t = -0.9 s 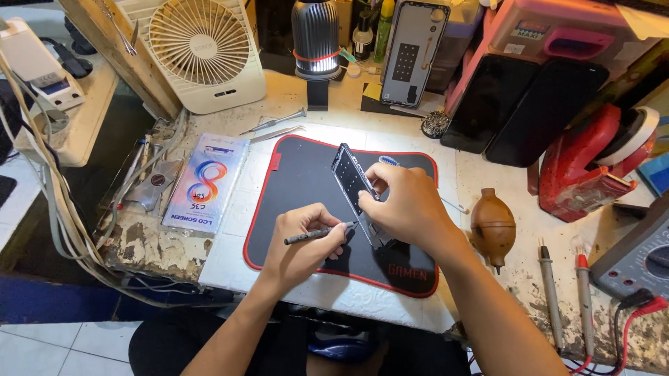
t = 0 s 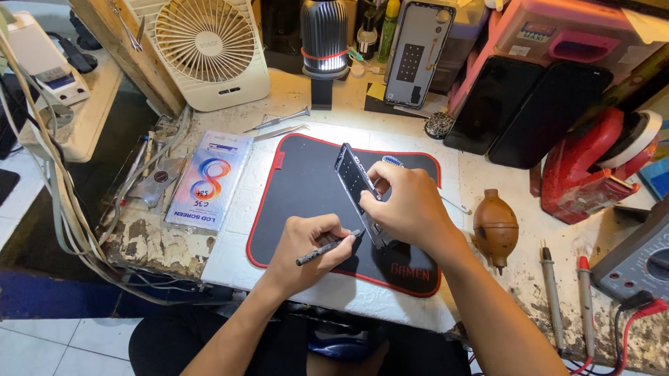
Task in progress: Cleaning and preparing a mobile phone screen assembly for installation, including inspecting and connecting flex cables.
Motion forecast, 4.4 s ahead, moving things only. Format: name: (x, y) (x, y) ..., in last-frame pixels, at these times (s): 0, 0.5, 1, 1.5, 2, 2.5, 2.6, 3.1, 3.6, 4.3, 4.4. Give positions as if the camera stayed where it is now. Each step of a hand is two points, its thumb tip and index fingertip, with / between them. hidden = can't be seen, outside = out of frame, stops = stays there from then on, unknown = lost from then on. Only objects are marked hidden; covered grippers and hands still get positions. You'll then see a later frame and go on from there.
thin dark precision scraper knife: (329, 247) (325, 237) (322, 232) (323, 236) (325, 240) (325, 241) (326, 244) (326, 245) (327, 250) stops
left hand: (351, 239)/(344, 248) (345, 231)/(342, 243) (343, 224)/(344, 231) (345, 228)/(344, 236) (348, 234)/(344, 243) (345, 233)/(339, 248) (348, 237)/(340, 252) (349, 237)/(339, 252) (350, 242)/(338, 255) stops

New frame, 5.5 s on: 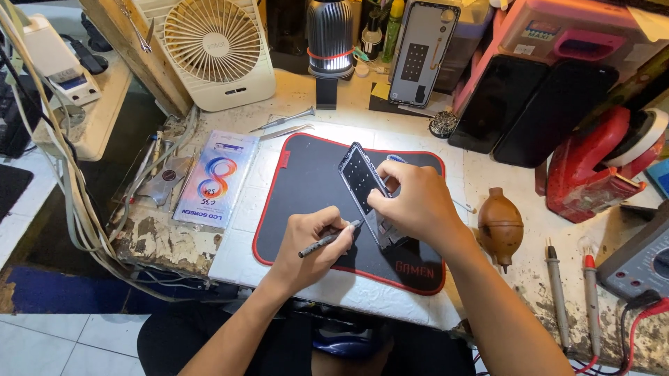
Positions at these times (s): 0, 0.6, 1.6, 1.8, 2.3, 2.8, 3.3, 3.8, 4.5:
phone mid-frame with dotted black panel: (367, 195) (366, 194) (366, 196) (373, 195) (469, 121) (458, 118) (415, 147) (369, 185) (365, 187)
thin dark precision scraper knife: (330, 238) (335, 251) (336, 260) (336, 263) (334, 243) (333, 227) stops
left hand: (351, 228)/(343, 244) (357, 242)/(343, 256) (360, 252)/(338, 265) (365, 253)/(342, 265) (362, 189)/(378, 185) (374, 156)/(372, 143) (385, 151)/(378, 131) (319, 189)/(332, 186) (310, 206)/(329, 193)
right hand: (376, 192)/(375, 181) (376, 193)/(375, 183) (376, 194)/(375, 184) (381, 190)/(379, 182) (478, 122)/(479, 113) (466, 122)/(470, 111) (426, 145)/(426, 136) (375, 180)/(372, 174) (378, 184)/(367, 174)

